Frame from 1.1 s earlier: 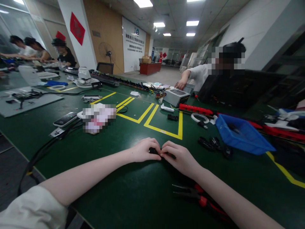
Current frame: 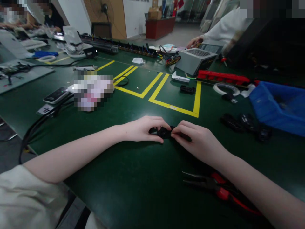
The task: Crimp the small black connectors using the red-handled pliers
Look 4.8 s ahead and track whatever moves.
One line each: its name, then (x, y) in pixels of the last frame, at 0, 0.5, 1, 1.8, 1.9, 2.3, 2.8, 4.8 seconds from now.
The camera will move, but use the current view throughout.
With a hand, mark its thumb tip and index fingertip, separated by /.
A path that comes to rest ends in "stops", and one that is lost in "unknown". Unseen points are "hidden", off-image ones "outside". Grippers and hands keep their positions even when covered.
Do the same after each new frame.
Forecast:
red-handled needle-nose pliers: (219, 186) (219, 186) (219, 186) (219, 186) (219, 186) (219, 186) (219, 186) (220, 165)
small black connector: (163, 132) (164, 135) (163, 136) (163, 136) (163, 136) (163, 136) (163, 136) (175, 147)
left hand: (163, 143)/(171, 132) (165, 146)/(170, 135) (165, 148)/(168, 137) (164, 147)/(167, 135) (164, 147)/(168, 135) (164, 147)/(168, 136) (164, 146)/(168, 135) (174, 153)/(177, 150)
right hand: (174, 135)/(172, 136) (173, 134)/(171, 138) (173, 135)/(170, 138) (172, 135)/(170, 138) (171, 135)/(170, 138) (171, 135)/(170, 139) (171, 140)/(170, 141) (222, 175)/(225, 151)

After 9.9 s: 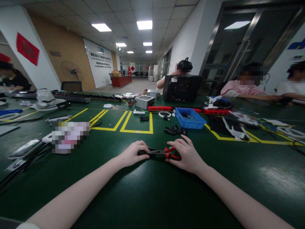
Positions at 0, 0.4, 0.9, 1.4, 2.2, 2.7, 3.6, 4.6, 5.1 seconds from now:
left hand: (149, 157)/(149, 155) (149, 157)/(149, 154) (149, 157)/(150, 155) (149, 157)/(150, 154) (149, 156)/(151, 154) (150, 157)/(153, 146) (151, 157)/(148, 151) (149, 159)/(146, 151) (144, 157)/(146, 156)
right hand: (168, 158)/(167, 144) (169, 158)/(168, 143) (169, 159)/(167, 143) (170, 158)/(168, 143) (172, 157)/(169, 149) (172, 158)/(168, 150) (170, 158)/(166, 148) (169, 152)/(167, 142) (169, 154)/(166, 143)

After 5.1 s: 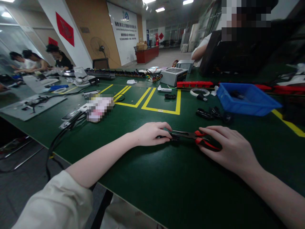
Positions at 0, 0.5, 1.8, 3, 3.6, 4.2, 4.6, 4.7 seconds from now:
red-handled needle-nose pliers: (197, 137) (196, 138) (199, 137) (197, 139) (194, 141) (193, 143) stops
left hand: (168, 141)/(170, 139) (168, 144)/(170, 141) (173, 130)/(172, 132) (173, 133)/(172, 134) (167, 144)/(170, 137) (165, 142)/(169, 139) (164, 145)/(168, 140) (164, 145)/(167, 138)
right hand: (202, 143)/(199, 129) (201, 144)/(198, 129) (202, 143)/(200, 130) (199, 147)/(197, 135) (197, 149)/(194, 135) (197, 150)/(193, 138) stops

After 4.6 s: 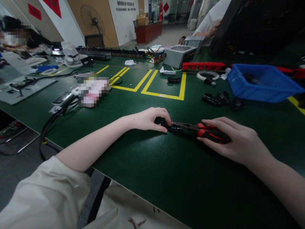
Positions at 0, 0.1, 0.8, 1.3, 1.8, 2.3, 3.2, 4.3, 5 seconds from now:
red-handled needle-nose pliers: (200, 130) (200, 130) (198, 131) (199, 131) (201, 126) (203, 122) (211, 124) stops
small black connector: (170, 126) (169, 125) (168, 125) (170, 124) (173, 124) (177, 127) (172, 123) (170, 122) (169, 122)
left hand: (167, 131)/(171, 126) (167, 131)/(170, 125) (167, 131)/(170, 128) (170, 129)/(171, 127) (171, 126)/(171, 126) (172, 123)/(172, 124) (173, 124)/(173, 124) (171, 128)/(174, 126) (166, 129)/(176, 119)
right hand: (202, 138)/(199, 123) (202, 138)/(198, 123) (201, 139)/(197, 124) (201, 139)/(197, 124) (203, 134)/(203, 119) (203, 129)/(206, 117) (177, 123)/(176, 124) (177, 124)/(177, 125) (176, 125)/(176, 127)

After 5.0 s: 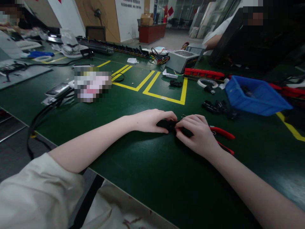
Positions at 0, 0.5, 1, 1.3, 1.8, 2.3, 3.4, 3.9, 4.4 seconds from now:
red-handled needle-nose pliers: (212, 132) (212, 132) (212, 132) (212, 132) (212, 132) (208, 125) (210, 128) (212, 132) (205, 135)
small black connector: (170, 125) (169, 125) (169, 125) (169, 125) (170, 126) (174, 126) (177, 125) (172, 127) (175, 133)
left hand: (167, 132)/(177, 123) (167, 132)/(178, 122) (168, 132)/(178, 122) (169, 132)/(178, 123) (169, 130)/(177, 123) (170, 129)/(177, 122) (171, 127)/(174, 125) (169, 129)/(172, 128) (172, 137)/(175, 135)
right hand: (177, 129)/(176, 131) (176, 129)/(175, 130) (175, 129)/(173, 130) (177, 127)/(174, 127) (176, 127)/(174, 128) (185, 127)/(184, 118) (209, 132)/(216, 123) (218, 134)/(212, 124) (205, 136)/(202, 130)

